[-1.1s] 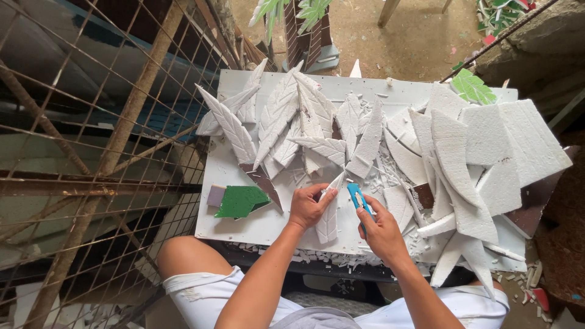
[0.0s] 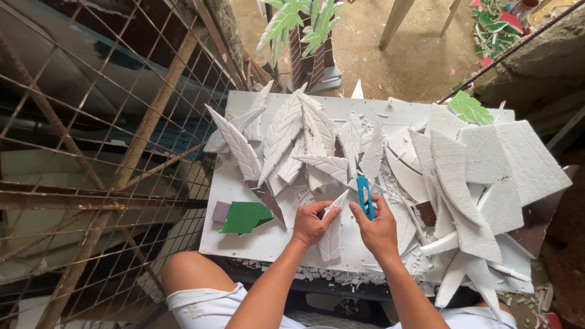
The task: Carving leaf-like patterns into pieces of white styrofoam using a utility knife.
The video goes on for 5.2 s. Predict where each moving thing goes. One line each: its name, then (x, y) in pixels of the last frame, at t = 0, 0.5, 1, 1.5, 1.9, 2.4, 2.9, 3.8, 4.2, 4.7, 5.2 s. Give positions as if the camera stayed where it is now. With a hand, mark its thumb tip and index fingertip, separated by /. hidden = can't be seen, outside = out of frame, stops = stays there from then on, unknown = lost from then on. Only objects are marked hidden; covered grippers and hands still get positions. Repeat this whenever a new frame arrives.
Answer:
blue utility knife: (365, 196) (364, 188) (367, 193) (367, 193) (370, 195) (366, 200) (370, 221) (368, 213) (357, 212) (370, 210) (367, 210)
small carved white styrofoam leaf: (331, 228) (334, 231) (330, 232) (330, 231) (331, 231) (332, 230) (331, 229) (330, 228) (331, 228) (286, 186) (238, 145)
long carved white styrofoam leaf: (236, 144) (236, 144) (236, 144) (236, 144) (236, 144) (236, 144) (236, 144) (236, 144) (236, 144) (236, 144) (244, 155)
left hand: (338, 208)/(336, 205) (338, 208)/(337, 207) (341, 213)/(337, 210) (341, 213)/(337, 211) (340, 214)/(336, 212) (341, 212)/(337, 210) (341, 211)/(336, 211) (339, 210)/(335, 211) (340, 210)/(336, 212) (273, 175)/(280, 178) (249, 122)/(247, 126)
right hand: (353, 204)/(362, 199) (344, 198)/(362, 191) (345, 200)/(361, 197) (346, 198)/(362, 195) (353, 200)/(366, 198) (368, 203)/(364, 204) (371, 227)/(367, 217) (353, 224)/(362, 221) (336, 224)/(350, 220) (357, 212)/(359, 219) (354, 213)/(357, 221)

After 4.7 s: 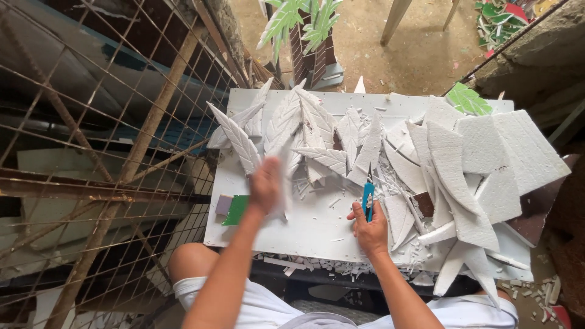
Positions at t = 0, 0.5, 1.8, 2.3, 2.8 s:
small carved white styrofoam leaf: (285, 178) (239, 139) (222, 155) (210, 179) (234, 141)
long carved white styrofoam leaf: (238, 140) (246, 150) (247, 148) (236, 169) (232, 151)
left hand: (273, 167)/(280, 171) (249, 117)/(248, 121) (226, 129)/(225, 131) (207, 154)/(209, 156) (217, 129)/(219, 142)

